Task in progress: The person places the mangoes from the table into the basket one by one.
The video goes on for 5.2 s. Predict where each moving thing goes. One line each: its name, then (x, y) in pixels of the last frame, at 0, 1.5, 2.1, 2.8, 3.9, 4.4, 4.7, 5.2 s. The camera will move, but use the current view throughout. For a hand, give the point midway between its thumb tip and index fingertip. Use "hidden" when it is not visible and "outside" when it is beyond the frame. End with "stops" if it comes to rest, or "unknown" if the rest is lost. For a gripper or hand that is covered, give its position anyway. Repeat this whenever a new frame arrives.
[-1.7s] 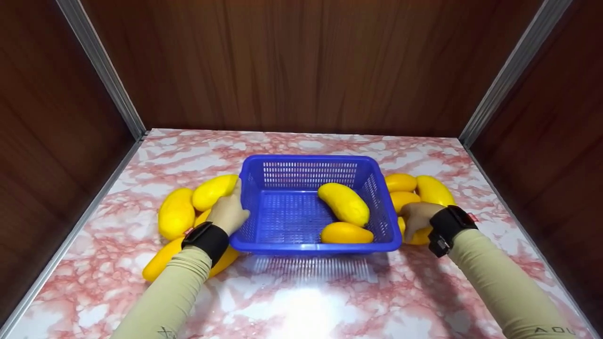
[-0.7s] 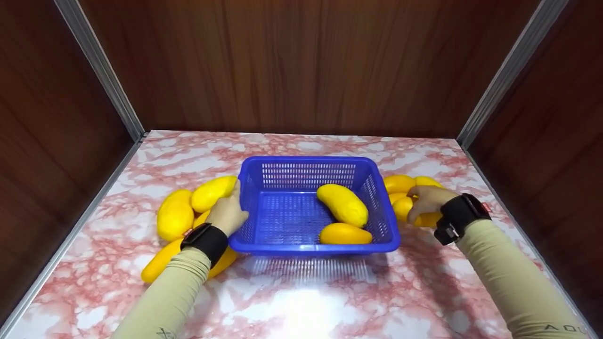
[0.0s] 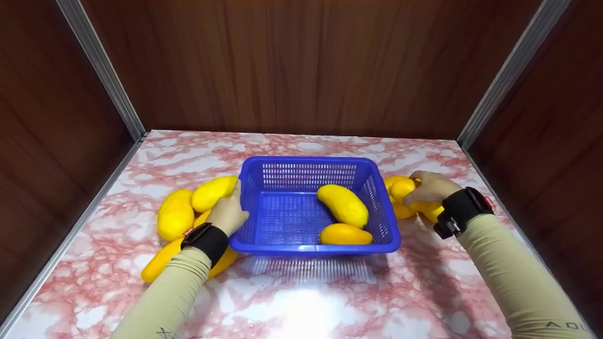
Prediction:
small orange-yellow mango: (412, 196) (383, 186) (365, 189) (338, 196) (319, 210) stops
right hand: (409, 190) (381, 178) (362, 180) (336, 187) (318, 206) (318, 209) (320, 210) (327, 195)

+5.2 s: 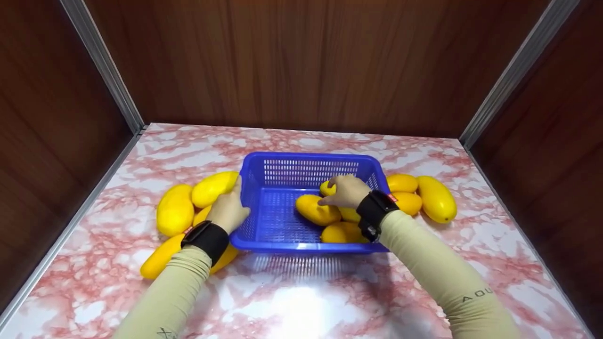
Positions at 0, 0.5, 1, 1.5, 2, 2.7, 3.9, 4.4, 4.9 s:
right hand: (329, 192) (340, 184) (352, 177) (363, 172) (382, 171) (399, 174) (438, 183) (441, 190) (440, 195)

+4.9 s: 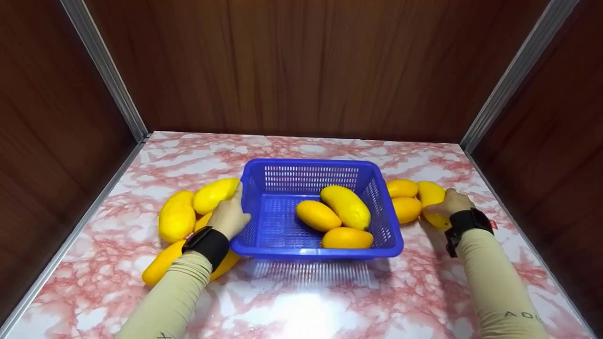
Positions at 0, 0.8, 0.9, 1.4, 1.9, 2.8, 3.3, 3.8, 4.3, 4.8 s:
large yellow mango: (435, 203) (435, 202) (435, 201) (436, 195) (437, 184) (428, 172) (419, 164) (407, 162) (389, 164) (368, 172)
right hand: (440, 200) (440, 200) (440, 199) (443, 192) (443, 183) (436, 171) (427, 162) (415, 160) (399, 159) (379, 166)

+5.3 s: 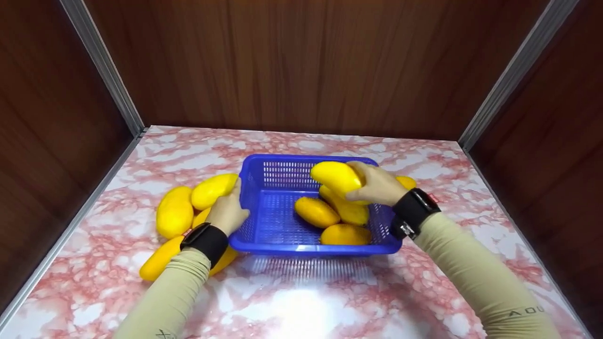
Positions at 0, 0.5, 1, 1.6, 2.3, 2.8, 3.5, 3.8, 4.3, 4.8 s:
large yellow mango: (340, 181) (318, 199) (303, 215) (297, 226) (288, 229) stops
right hand: (351, 176) (328, 194) (314, 210) (307, 222) (304, 225) (309, 222) (328, 206) (338, 198) (354, 188) (373, 176)

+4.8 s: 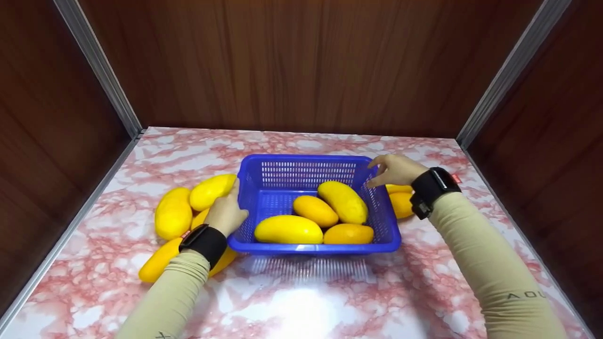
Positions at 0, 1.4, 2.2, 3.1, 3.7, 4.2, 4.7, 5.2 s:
small orange-yellow mango: (401, 204) (401, 204) (402, 204) (404, 209) (404, 209) (403, 203) (403, 189) (401, 180)
right hand: (372, 175) (402, 197) (398, 202) (399, 206) (399, 207) (403, 199) (405, 185) (405, 176)

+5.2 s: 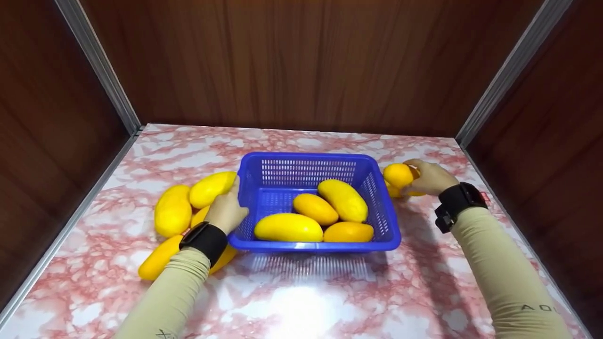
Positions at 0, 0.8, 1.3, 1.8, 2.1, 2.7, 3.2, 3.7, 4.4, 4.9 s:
small orange-yellow mango: (402, 179) (383, 169) (362, 166) (339, 174) (327, 174) (318, 185) (311, 186) (306, 187) (295, 188) (295, 188)
right hand: (405, 174) (387, 165) (366, 163) (344, 171) (333, 171) (323, 180) (326, 182) (327, 184) (339, 175) (353, 163)

